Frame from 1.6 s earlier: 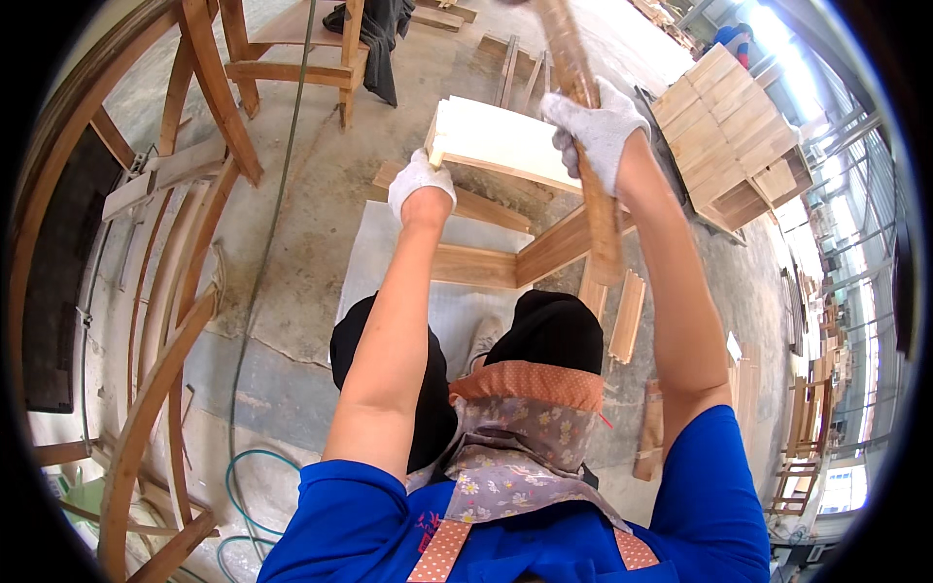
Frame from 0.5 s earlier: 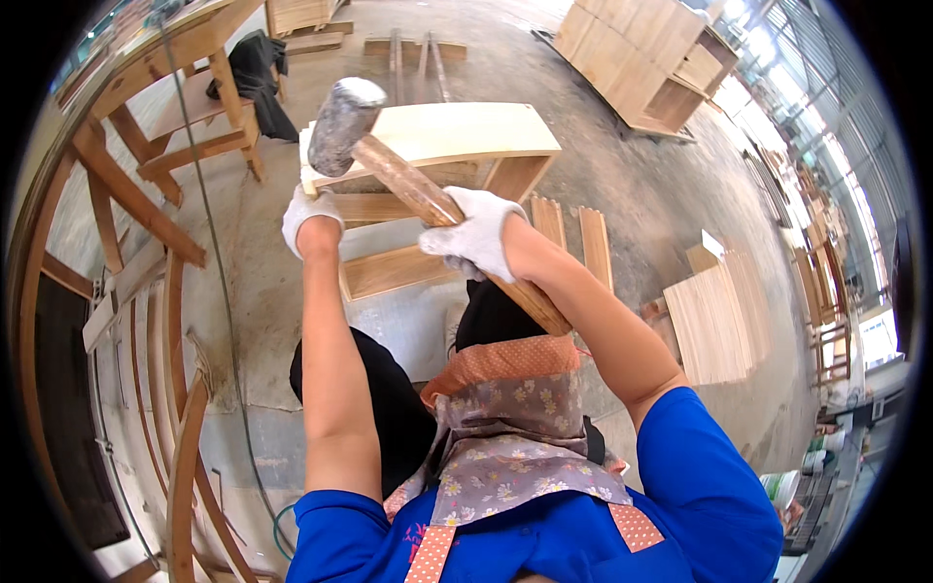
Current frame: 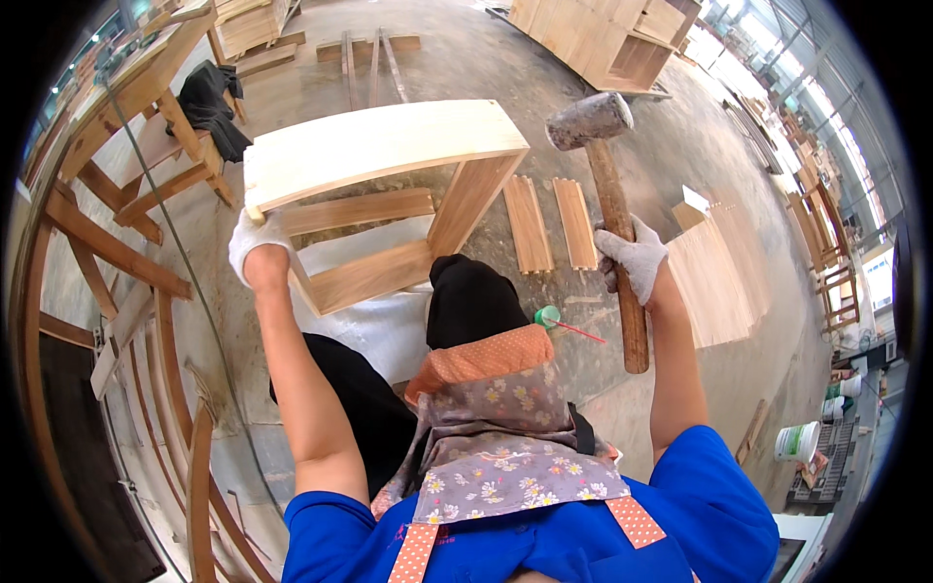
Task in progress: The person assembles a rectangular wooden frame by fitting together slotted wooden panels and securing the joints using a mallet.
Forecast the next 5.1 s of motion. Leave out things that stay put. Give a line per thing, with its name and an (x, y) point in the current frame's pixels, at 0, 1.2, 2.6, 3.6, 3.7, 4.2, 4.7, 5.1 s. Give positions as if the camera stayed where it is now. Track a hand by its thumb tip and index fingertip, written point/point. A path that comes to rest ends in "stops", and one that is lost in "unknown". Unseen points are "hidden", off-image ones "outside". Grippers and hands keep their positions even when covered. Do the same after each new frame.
wooden-handled mallet: (612, 201) (578, 83) (610, 204) (603, 161) (600, 189) (607, 224) (502, 295) (485, 276)
rectangular wooden frame: (382, 189) (326, 176) (399, 216) (390, 215) (396, 210) (387, 218) (392, 208) (394, 205)
left hand: (272, 207)/(261, 207) (173, 178)/(160, 177) (373, 226)/(364, 175) (370, 224)/(362, 176) (369, 222)/(360, 174) (384, 229)/(368, 178) stops
right hand: (593, 234)/(599, 232) (559, 46)/(559, 32) (616, 230)/(618, 226) (597, 191)/(609, 187) (586, 200)/(597, 197) (597, 245)/(599, 250) (506, 327)/(508, 317) (467, 274)/(469, 275)

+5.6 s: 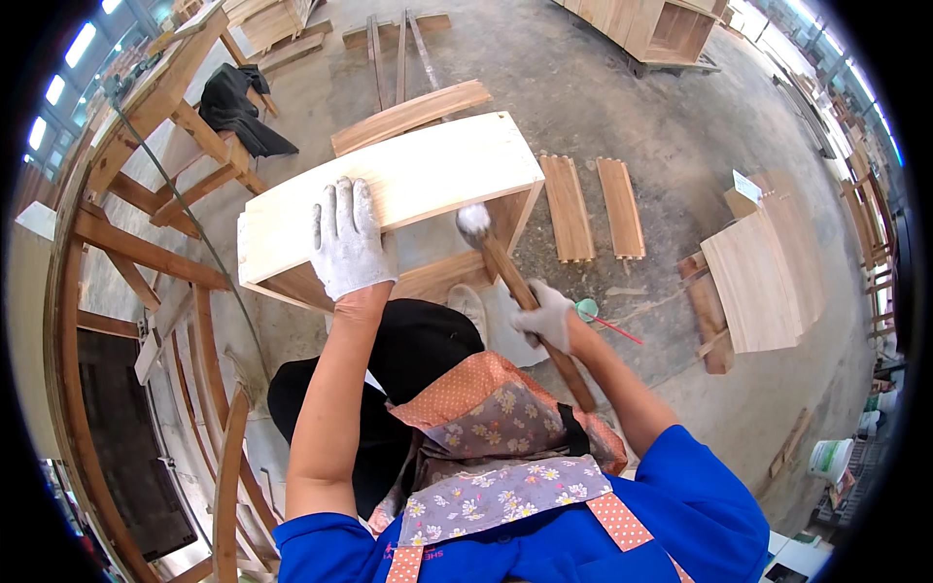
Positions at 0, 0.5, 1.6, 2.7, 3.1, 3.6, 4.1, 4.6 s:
wooden-handled mallet: (518, 287) (551, 181) (485, 228) (116, 417) (108, 416) (108, 410) (241, 311) (323, 330)
rectangular wooden frame: (394, 207) (390, 209) (378, 228) (360, 235) (365, 229) (349, 233) (382, 217) (386, 218)
left hand: (376, 229)/(359, 183) (378, 221)/(360, 179) (244, 232)/(213, 246) (307, 263)/(272, 233) (309, 252)/(275, 230) (244, 261)/(247, 238) (257, 206)/(259, 198) (244, 201)/(254, 207)
right hand: (513, 322)/(518, 302) (586, 189)/(585, 184) (567, 201)/(570, 207) (301, 314)/(319, 298) (279, 279)/(306, 267) (304, 272)/(326, 263) (468, 272)/(467, 251) (462, 335)/(456, 300)

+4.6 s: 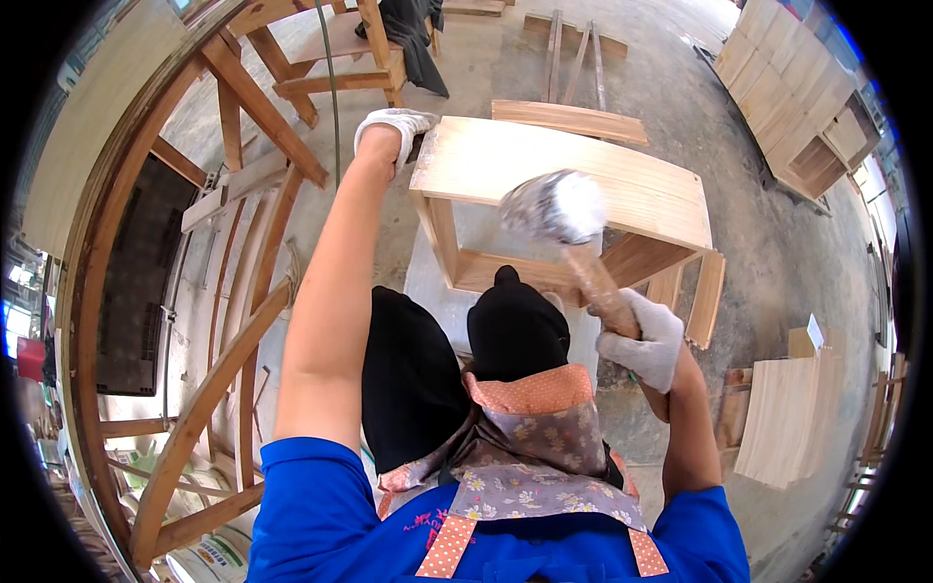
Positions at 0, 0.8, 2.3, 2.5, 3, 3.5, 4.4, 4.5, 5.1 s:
wooden-handled mallet: (598, 284) (527, 246) (607, 438) (613, 440) (623, 450) (623, 450) (579, 440) (574, 438) (623, 425)
rectangular wooden frame: (554, 204) (560, 199) (555, 202) (548, 199) (563, 197) (559, 200) (605, 207) (594, 205) (575, 200)
left hand: (428, 112)/(431, 123) (470, 176)/(448, 168) (388, 180)/(396, 171) (385, 168)/(396, 165) (381, 163)/(394, 162) (380, 165)/(392, 165) (611, 243)/(624, 166) (614, 240)/(629, 164) (619, 216)/(633, 158)
right hand: (601, 343)/(602, 309) (509, 251)/(516, 244) (575, 456)/(582, 459) (598, 430)/(607, 432) (674, 238)/(683, 223) (681, 240)/(683, 233) (560, 457)/(565, 458) (557, 460)/(561, 462) (606, 431)/(607, 435)

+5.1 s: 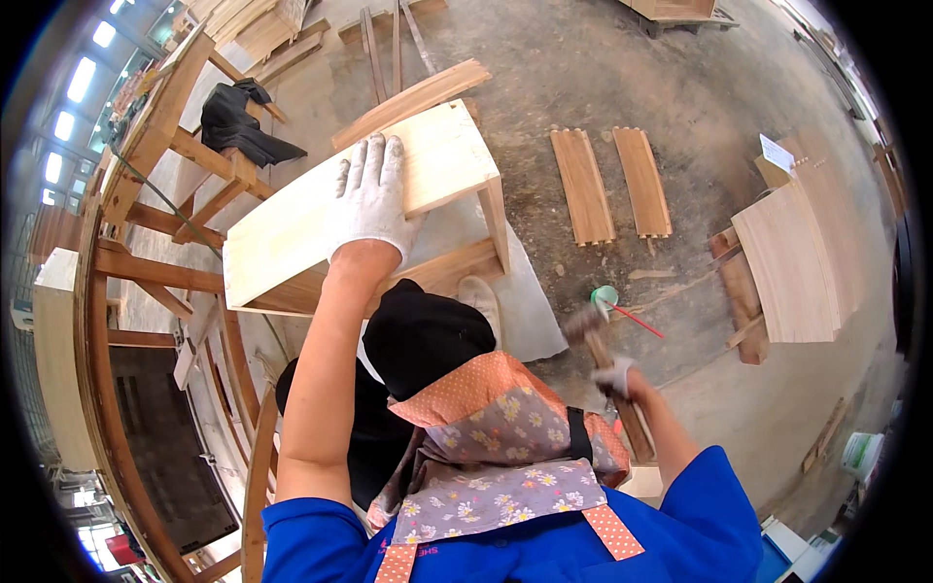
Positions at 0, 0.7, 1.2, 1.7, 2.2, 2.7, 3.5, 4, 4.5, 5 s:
wooden-handled mallet: (605, 364) (543, 104) (555, 161) (602, 369) (600, 396) stops
rectangular wooden frame: (372, 216) (369, 222) (368, 225) (354, 242) (388, 215) (407, 227) (311, 72) (364, 157) (383, 215) (380, 218)
left hand: (418, 200)/(389, 139) (425, 196)/(401, 134) (425, 189)/(400, 135) (219, 221)/(218, 196) (253, 281)/(285, 291) (273, 261)/(312, 254) (112, 147)/(164, 111) (273, 199)/(264, 197) (316, 286)/(296, 280) (304, 291)/(292, 284)
right hand: (591, 379)/(596, 380) (567, 127)/(587, 100) (583, 185)/(604, 162) (603, 382)/(610, 372) (584, 288)/(582, 299) (532, 161)/(510, 176) outside (530, 68)/(496, 69) (534, 142)/(501, 145) (502, 163)/(502, 145)

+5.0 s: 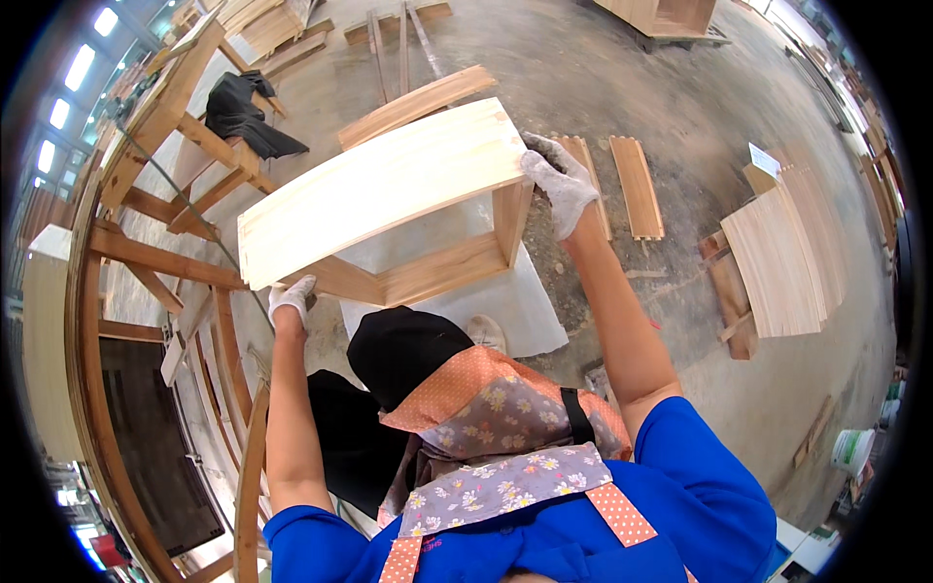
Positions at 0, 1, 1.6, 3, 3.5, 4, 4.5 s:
wooden-handled mallet: (602, 388) (602, 388) (613, 406) (626, 243) (551, 107) (586, 129) (622, 244)
rectangular wooden frame: (391, 208) (417, 241) (390, 213) stops
left hand: (307, 282)/(295, 275) (250, 244)/(254, 229) (238, 229)/(226, 221) (343, 226)/(316, 172) stops
right hand: (522, 154)/(518, 140) (606, 213)/(588, 191) (579, 437)/(587, 433) (613, 284)/(612, 266) (564, 137)/(585, 112) (583, 171)/(595, 156) (616, 308)/(598, 274)

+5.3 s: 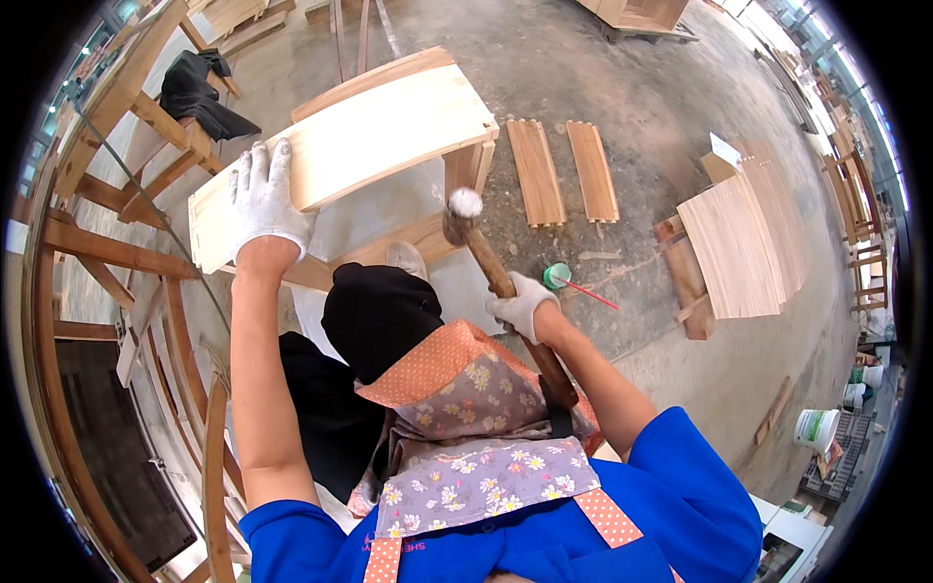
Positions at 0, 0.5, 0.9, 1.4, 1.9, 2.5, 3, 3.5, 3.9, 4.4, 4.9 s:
wooden-handled mallet: (497, 277) (499, 285) (493, 231) (487, 285) (494, 273) (507, 312) (487, 288) (482, 253) (504, 226) (500, 296) (499, 308)
rectangular wooden frame: (353, 175) (352, 175) (350, 169) (356, 165) (359, 168) (362, 166) (361, 166) (363, 165) (366, 160) (371, 162) (376, 160)
left hand: (305, 198)/(281, 140) (305, 197)/(282, 139) (301, 200)/(278, 141) (302, 199)/(282, 136) (305, 200)/(280, 140) (455, 160)/(480, 120) (371, 173)/(357, 105) (358, 166)/(358, 104) (357, 165)/(358, 104) (425, 167)/(413, 105) (474, 151)/(490, 114)
right hand: (489, 304)/(494, 292) (492, 311)/(496, 302) (476, 266)/(483, 259) (468, 291)/(472, 288) (481, 298)/(485, 284) (491, 331)/(500, 325) (469, 295)/(477, 300) (468, 278)/(471, 272) (487, 254)/(487, 250) (482, 310)/(486, 304) (480, 320)/(487, 319)

